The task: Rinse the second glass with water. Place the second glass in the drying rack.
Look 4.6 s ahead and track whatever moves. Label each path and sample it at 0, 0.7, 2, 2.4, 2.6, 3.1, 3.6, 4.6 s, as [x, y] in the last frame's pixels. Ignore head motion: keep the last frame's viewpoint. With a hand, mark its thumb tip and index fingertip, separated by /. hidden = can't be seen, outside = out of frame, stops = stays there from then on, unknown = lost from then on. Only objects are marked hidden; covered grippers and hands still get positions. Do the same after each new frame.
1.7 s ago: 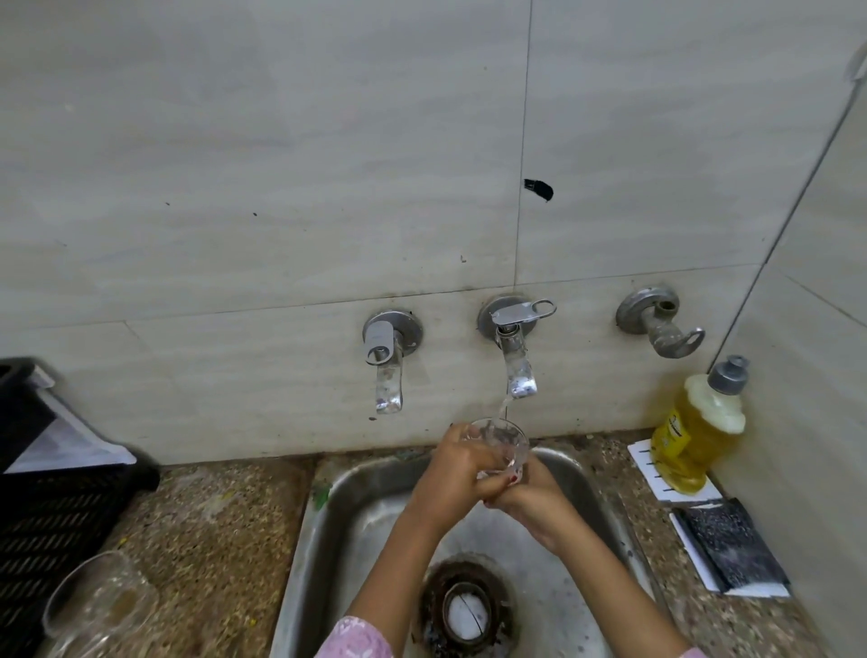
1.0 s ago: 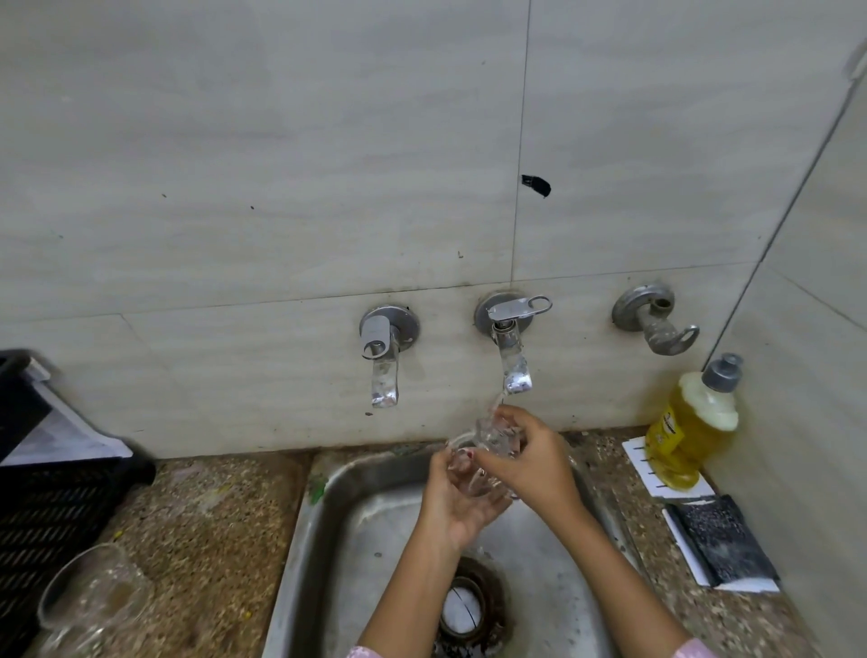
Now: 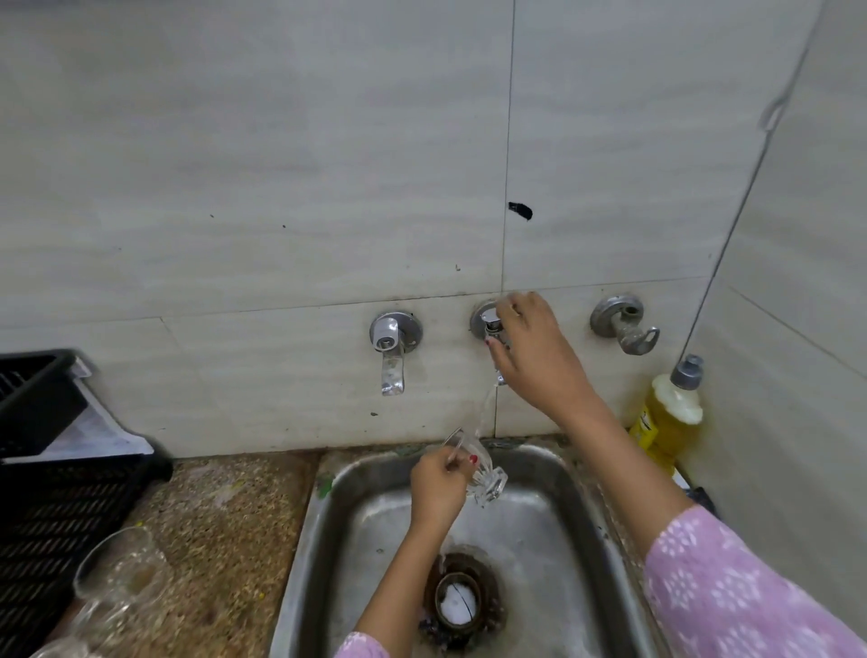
clear glass cup: [474, 467] [463, 454] [455, 552] [359, 546] [287, 566] [72, 556] outside outside
left hand: [468, 461]/[475, 465] [460, 451]/[470, 446] [432, 513]/[461, 529] [356, 513]/[370, 513] [291, 517]/[279, 532] [55, 525]/[52, 536] outside outside
right hand: [494, 340]/[501, 311] [503, 324]/[492, 317] [441, 572]/[472, 477] [379, 542]/[423, 471] [331, 559]/[371, 497] [181, 517]/[240, 466] outside outside

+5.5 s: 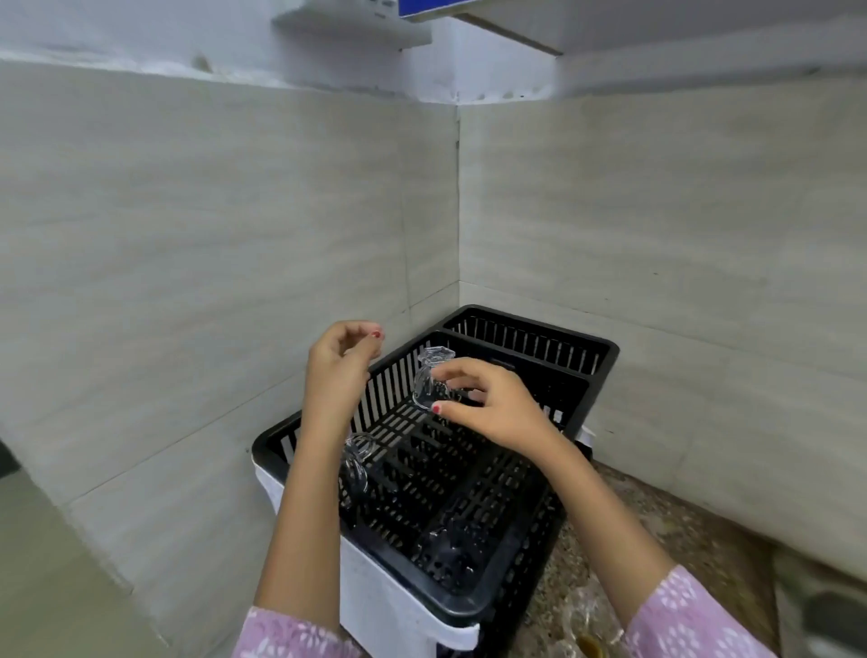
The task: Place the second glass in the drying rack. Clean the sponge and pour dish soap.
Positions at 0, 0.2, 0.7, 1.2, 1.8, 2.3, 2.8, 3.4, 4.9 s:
left hand: [377, 329]/[380, 328] [496, 355]/[502, 348] outside outside outside outside outside outside outside
right hand: [430, 406]/[426, 373] [539, 419]/[543, 389] outside outside outside outside outside outside outside

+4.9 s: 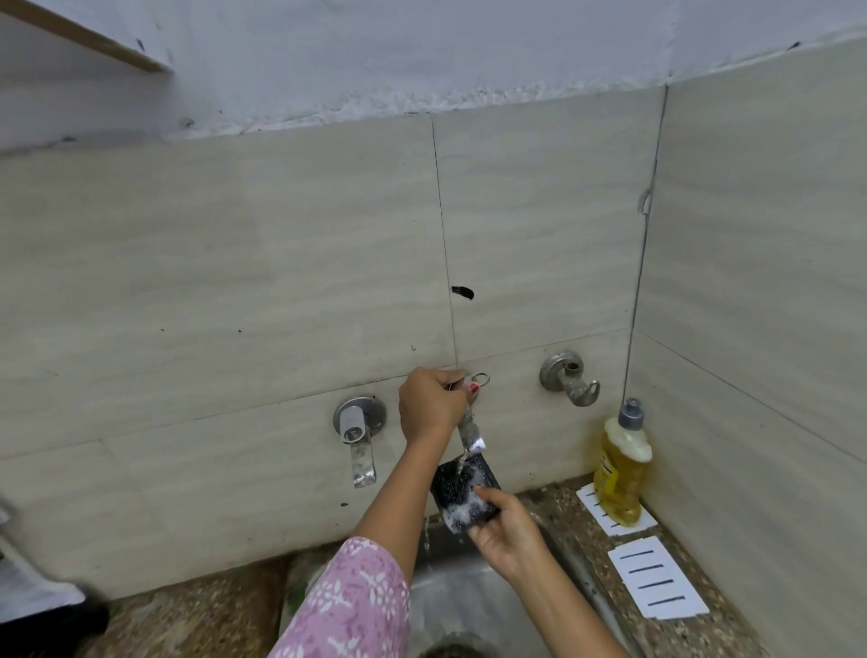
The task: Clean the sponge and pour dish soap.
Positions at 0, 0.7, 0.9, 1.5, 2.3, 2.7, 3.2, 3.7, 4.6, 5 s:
black scrub sponge: [465, 491] [450, 486] [450, 495] [470, 519] [464, 494] [453, 503] [446, 495] [475, 516] [451, 525] [455, 501]
left hand: [467, 380]/[459, 370] [472, 380]/[458, 370] [469, 383]/[457, 371] [470, 383]/[457, 373] [420, 489]/[413, 471] [420, 505]/[411, 492] [428, 483]/[454, 490] [469, 500]/[474, 502] [456, 516]/[453, 517] [455, 497]/[447, 492]
right hand: [466, 495]/[460, 487] [449, 493]/[446, 484] [445, 495]/[447, 487] [461, 515]/[469, 489] [475, 497]/[471, 482] [465, 505]/[462, 486] [481, 506]/[469, 480] [530, 473]/[529, 457] [534, 488]/[533, 472] [536, 484]/[534, 469]

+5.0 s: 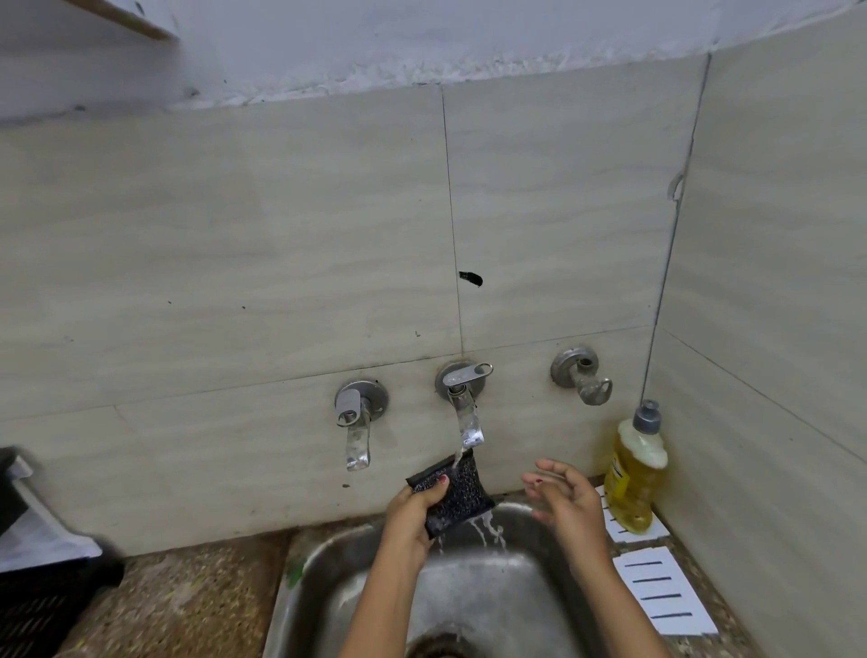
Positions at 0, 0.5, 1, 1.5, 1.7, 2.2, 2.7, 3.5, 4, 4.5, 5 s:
black scrub sponge: [451, 493] [467, 476] [470, 487] [467, 494] [464, 498] [474, 489] [469, 485] [452, 537] [436, 617] [460, 604] [463, 581]
chrome tap handle: [466, 373] [466, 373] [466, 373] [466, 373] [464, 376] [457, 378] [457, 377] [455, 373] [454, 388] stops
left hand: [453, 488]/[445, 482] [458, 468]/[467, 472] [471, 491]/[474, 474] [464, 488]/[464, 490] [471, 502]/[459, 487] [457, 494]/[481, 483] [449, 498]/[470, 475] [458, 524]/[452, 518] [436, 604]/[429, 602] [466, 595]/[469, 603] [461, 572]/[468, 573]
right hand: [538, 483]/[536, 466] [554, 475]/[553, 457] [548, 443]/[543, 426] [501, 379]/[491, 348] [470, 394]/[467, 353] [455, 382]/[459, 364] [450, 383]/[462, 376] [458, 383]/[446, 382] [547, 576]/[547, 531] [619, 485]/[646, 472] [612, 495]/[636, 480]

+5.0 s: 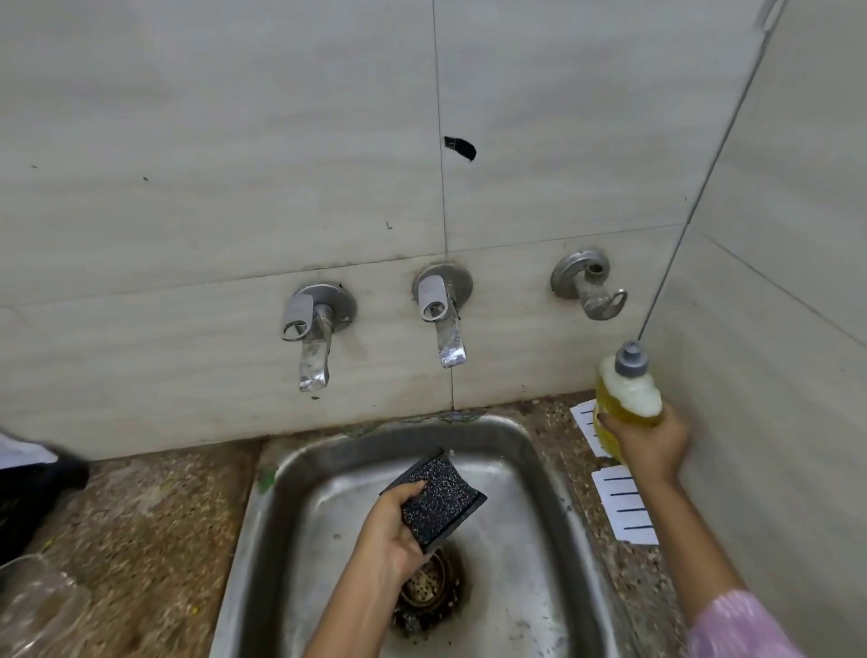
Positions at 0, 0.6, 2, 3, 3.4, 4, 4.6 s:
black scrub sponge: [435, 499] [433, 592] [450, 606] [451, 507] [452, 495] stops
yellow dish soap bottle: [627, 404] [581, 492] [595, 459] [627, 467] [630, 383] [630, 382] [636, 375]
left hand: [434, 491]/[441, 491] [427, 577]/[424, 585] [445, 589]/[447, 597] [447, 484]/[450, 496] [449, 478]/[451, 484] stops
right hand: [600, 415]/[628, 400] [572, 490]/[539, 456] [617, 458]/[532, 436] [590, 463]/[618, 452] [601, 391]/[640, 379] [606, 405]/[635, 398] [611, 407]/[630, 404]

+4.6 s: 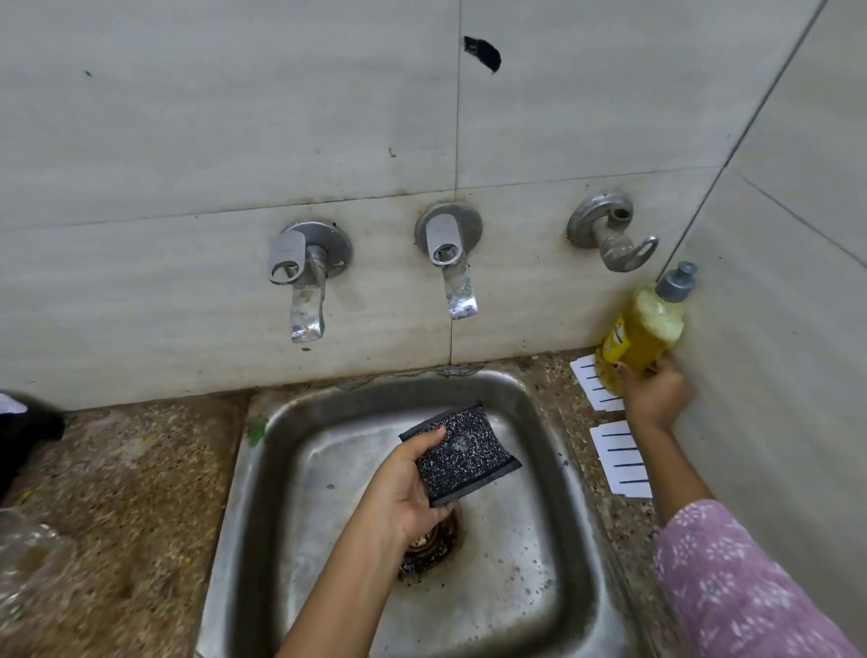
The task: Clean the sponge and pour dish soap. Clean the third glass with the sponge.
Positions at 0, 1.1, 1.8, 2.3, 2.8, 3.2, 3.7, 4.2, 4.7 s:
clear glass cup: [28, 554] [28, 554] [28, 554] [28, 554] [33, 540] [56, 530] [122, 509] [222, 492] [313, 475]
black scrub sponge: [459, 453] [483, 499] [403, 577] [293, 535] [286, 509] [289, 510] [325, 530] [375, 556] [467, 550]
left hand: [456, 438]/[457, 444] [450, 467]/[472, 485] [304, 582]/[315, 584] [5, 580]/outside outside outside/[5, 572] [58, 521]/[55, 543] [213, 546]/[168, 575] [299, 566]/[272, 550]
right hand: [615, 364]/[634, 362] [515, 455]/[510, 441] [396, 597]/[397, 562] [291, 538]/[295, 537] [290, 512]/[291, 510] [292, 514]/[293, 510] [329, 536]/[326, 540] [373, 563]/[377, 565] [451, 556]/[462, 555]

